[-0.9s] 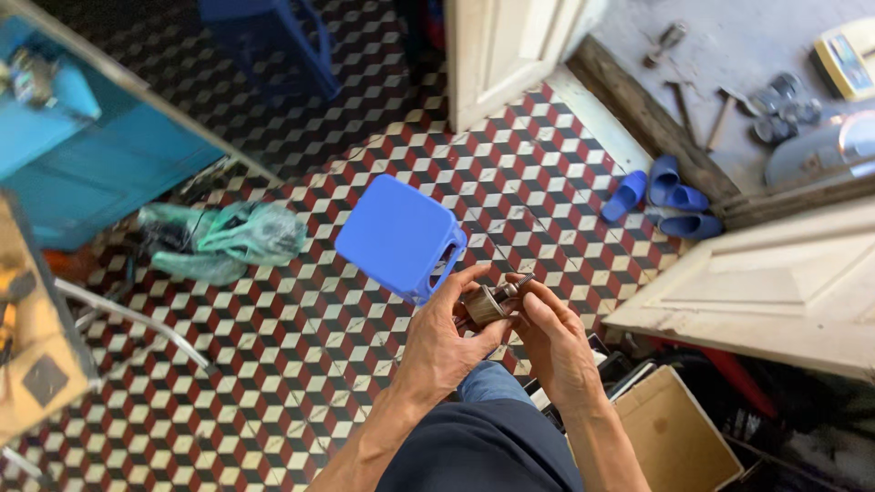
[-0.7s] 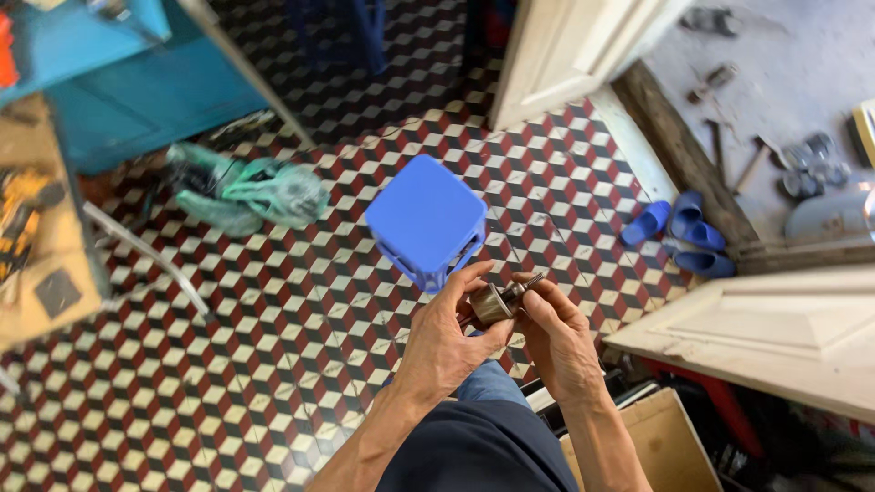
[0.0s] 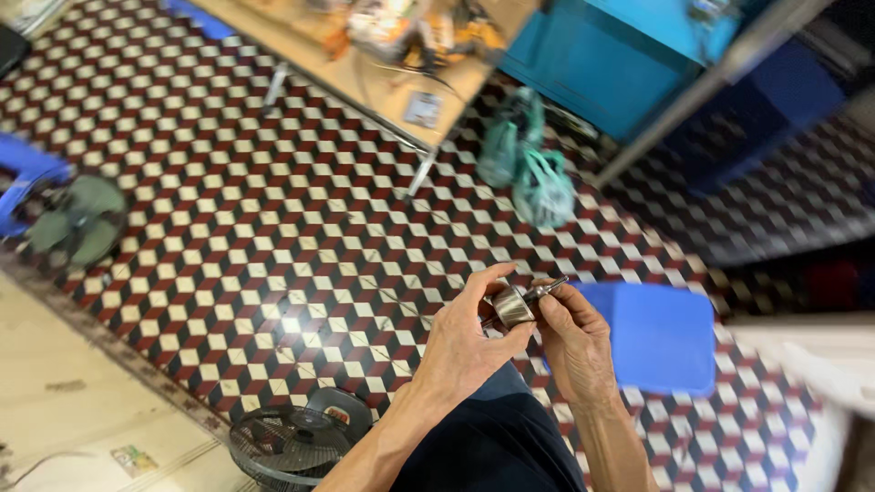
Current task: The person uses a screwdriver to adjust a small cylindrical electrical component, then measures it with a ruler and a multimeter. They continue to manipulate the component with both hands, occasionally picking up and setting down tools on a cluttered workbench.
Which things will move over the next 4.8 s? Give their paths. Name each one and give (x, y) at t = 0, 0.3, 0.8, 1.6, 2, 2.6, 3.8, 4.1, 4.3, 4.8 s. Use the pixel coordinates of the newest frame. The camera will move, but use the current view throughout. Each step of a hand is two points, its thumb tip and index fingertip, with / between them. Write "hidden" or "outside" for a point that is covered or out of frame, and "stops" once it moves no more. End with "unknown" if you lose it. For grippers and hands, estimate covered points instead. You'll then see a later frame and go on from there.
metal motor rotor with shaft: (511, 306) (391, 166) (275, 31) outside outside outside outside outside outside outside
left hand: (530, 327)/(509, 263) (400, 164)/(371, 120) (269, 15)/outside outside outside outside outside outside outside outside
right hand: (550, 300)/(542, 286) (427, 160)/(420, 154) (312, 32)/(310, 28) outside outside outside outside outside outside outside

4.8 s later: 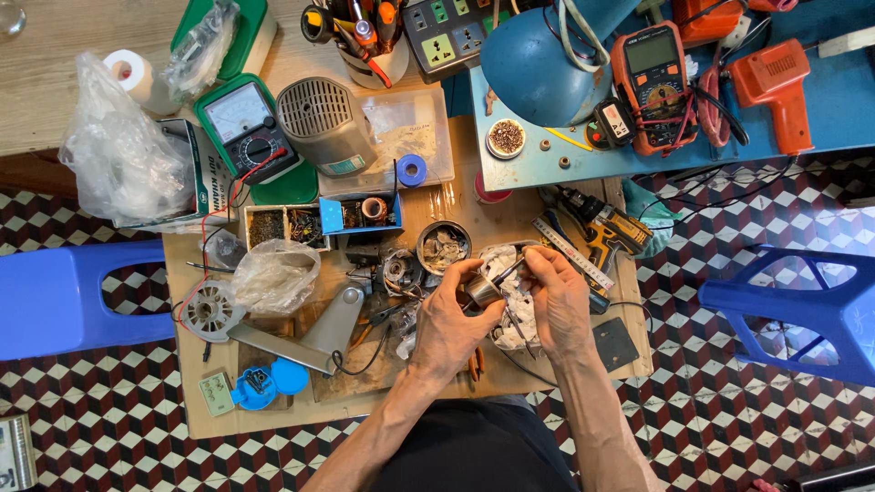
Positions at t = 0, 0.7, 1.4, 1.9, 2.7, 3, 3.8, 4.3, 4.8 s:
metal motor rotor with shaft: (483, 290) (436, 241) (442, 246) (461, 258) (495, 273) (490, 272) (497, 292) stops
left hand: (503, 305)/(479, 265) (434, 235)/(431, 237) (438, 241)/(434, 240) (459, 259)/(457, 251) (479, 276)/(488, 273) (480, 275)/(487, 269) (503, 302)/(491, 287) stops
right hand: (535, 256)/(532, 249) (536, 290)/(529, 280) (542, 275)/(535, 267) (547, 270)/(542, 265) (520, 276)/(514, 264) (520, 273)/(514, 261) (522, 282)/(513, 272) (520, 279)/(506, 272) (517, 277)/(499, 276)

